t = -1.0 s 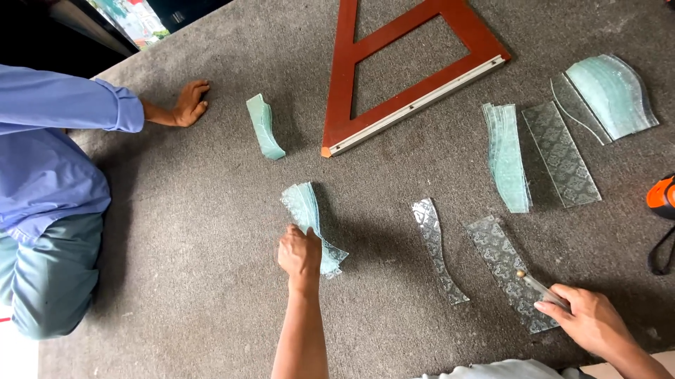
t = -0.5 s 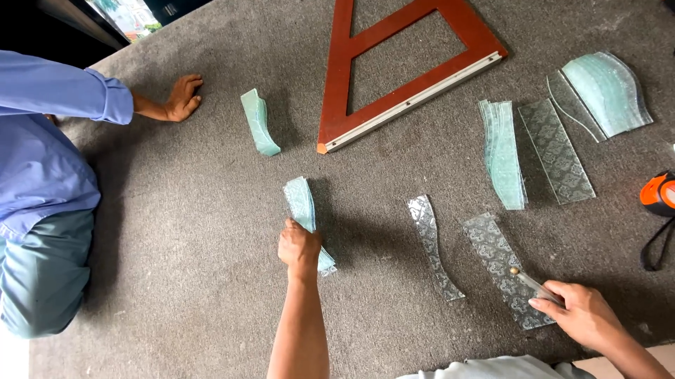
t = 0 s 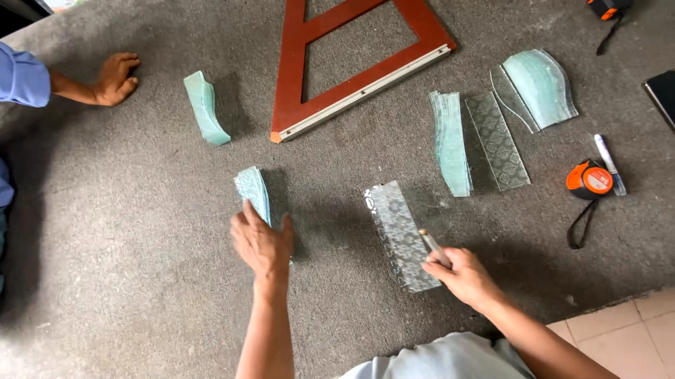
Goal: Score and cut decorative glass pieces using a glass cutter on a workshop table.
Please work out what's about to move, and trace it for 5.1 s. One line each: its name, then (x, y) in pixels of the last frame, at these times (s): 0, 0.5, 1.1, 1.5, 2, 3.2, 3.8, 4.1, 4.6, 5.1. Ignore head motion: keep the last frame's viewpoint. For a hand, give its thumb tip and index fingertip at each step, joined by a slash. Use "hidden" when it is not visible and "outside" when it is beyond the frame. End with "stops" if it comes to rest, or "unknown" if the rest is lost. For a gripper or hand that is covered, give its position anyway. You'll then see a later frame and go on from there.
glass cutter with brass end: (436, 248) (427, 258) (438, 249) (443, 250) (448, 250) (425, 195) (428, 195) (429, 196) (427, 194) (431, 201)
left hand: (286, 217)/(244, 202) (398, 267)/(378, 221) (401, 265)/(382, 219) (404, 265)/(384, 218) (404, 266)/(386, 217) (402, 259)/(387, 215) stops
right hand: (425, 264)/(432, 268) (421, 269)/(438, 271) (425, 265)/(441, 269) (428, 265)/(441, 269) (434, 258)/(450, 272) (402, 183)/(410, 189) (405, 182)/(411, 188) (404, 184)/(412, 187) (404, 185)/(410, 191) (410, 191)/(417, 198)

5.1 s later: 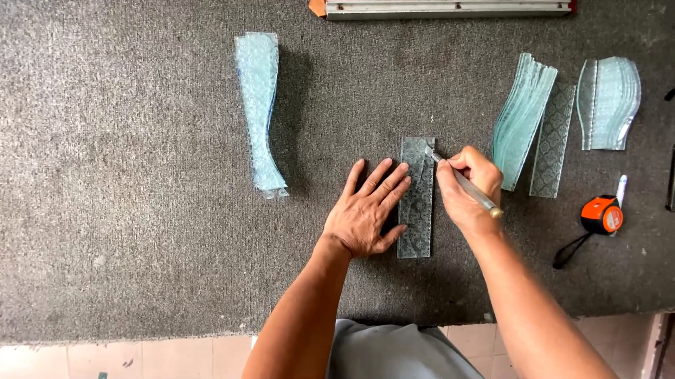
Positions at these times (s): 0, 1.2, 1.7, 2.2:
glass cutter with brass end: (464, 182) (453, 234) (450, 254) (458, 269)
right hand: (443, 161)/(449, 172) (433, 204)/(440, 217) (429, 223)/(436, 237) (432, 237)/(441, 250)

